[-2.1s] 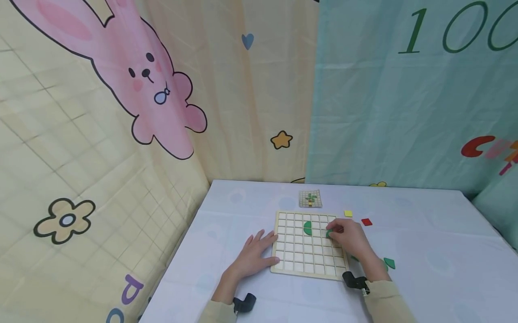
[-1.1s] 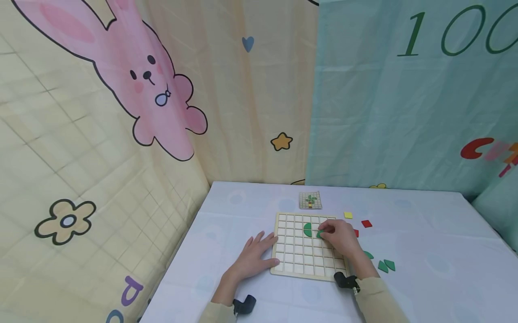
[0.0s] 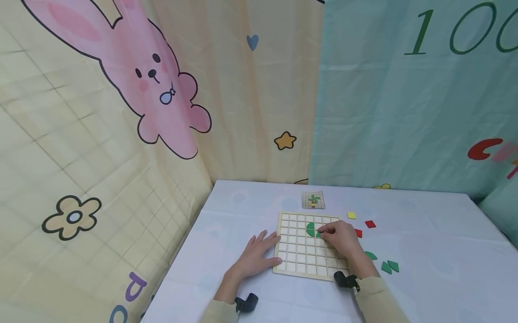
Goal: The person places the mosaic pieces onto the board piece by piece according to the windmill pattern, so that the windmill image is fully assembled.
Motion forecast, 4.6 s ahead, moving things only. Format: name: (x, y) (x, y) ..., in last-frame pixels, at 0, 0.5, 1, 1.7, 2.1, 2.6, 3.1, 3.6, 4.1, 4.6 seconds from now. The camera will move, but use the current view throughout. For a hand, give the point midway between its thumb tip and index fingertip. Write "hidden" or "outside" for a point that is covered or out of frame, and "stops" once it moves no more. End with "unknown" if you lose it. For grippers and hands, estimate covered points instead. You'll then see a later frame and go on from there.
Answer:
right hand: (319, 234) (319, 235) (321, 236) (333, 239) (339, 239) (350, 243) stops

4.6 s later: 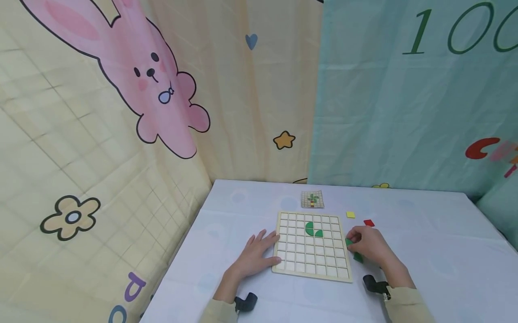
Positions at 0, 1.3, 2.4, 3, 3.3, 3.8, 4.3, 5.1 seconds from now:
green quarter-circle mosaic piece: (349, 242) (348, 236) (335, 227) (329, 232) stops
right hand: (347, 246) (348, 236) (334, 228) (327, 230) (326, 231) stops

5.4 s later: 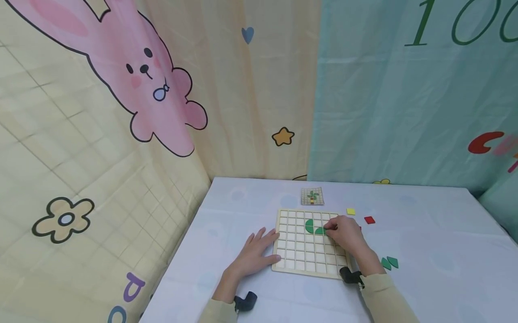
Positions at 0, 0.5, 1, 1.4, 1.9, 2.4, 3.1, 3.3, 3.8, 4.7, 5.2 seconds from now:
right hand: (324, 232) (324, 232) (325, 233) (324, 233) (331, 228) (339, 231) (352, 242) (354, 246) (354, 255) stops

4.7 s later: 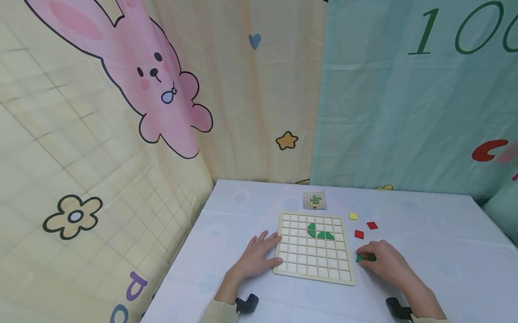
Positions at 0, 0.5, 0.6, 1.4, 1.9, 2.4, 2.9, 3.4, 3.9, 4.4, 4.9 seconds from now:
green quarter-circle mosaic piece: (359, 258) (358, 259) (358, 259) (359, 259) (358, 260) (359, 260) (359, 257) (353, 252) (345, 248) (338, 244) (331, 242)
right hand: (356, 262) (355, 263) (355, 263) (356, 265) (355, 263) (359, 262) (358, 258) (352, 252) (345, 248) (337, 244) (331, 241)

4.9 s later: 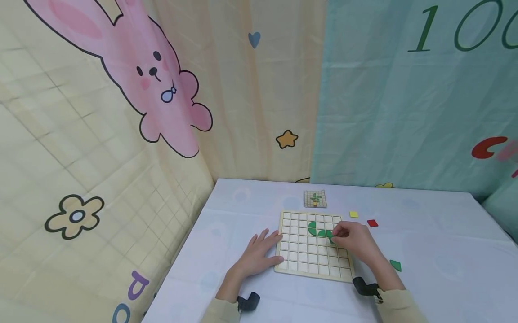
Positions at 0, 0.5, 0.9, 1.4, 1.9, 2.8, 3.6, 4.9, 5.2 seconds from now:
green quarter-circle mosaic piece: (332, 240) (326, 237) (320, 237) (316, 237) (313, 239) stops
right hand: (332, 239) (326, 235) (321, 235) (315, 235) (313, 237) (309, 241) (309, 241) (314, 238) (317, 236)

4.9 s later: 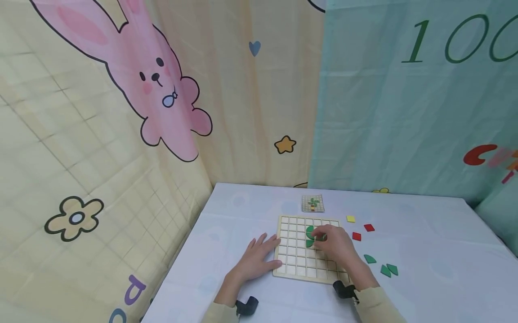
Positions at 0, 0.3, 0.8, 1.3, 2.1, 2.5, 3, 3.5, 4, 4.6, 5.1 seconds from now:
right hand: (312, 242) (315, 240) (323, 241) (333, 244) (353, 250) (362, 252) (366, 257) (367, 261) stops

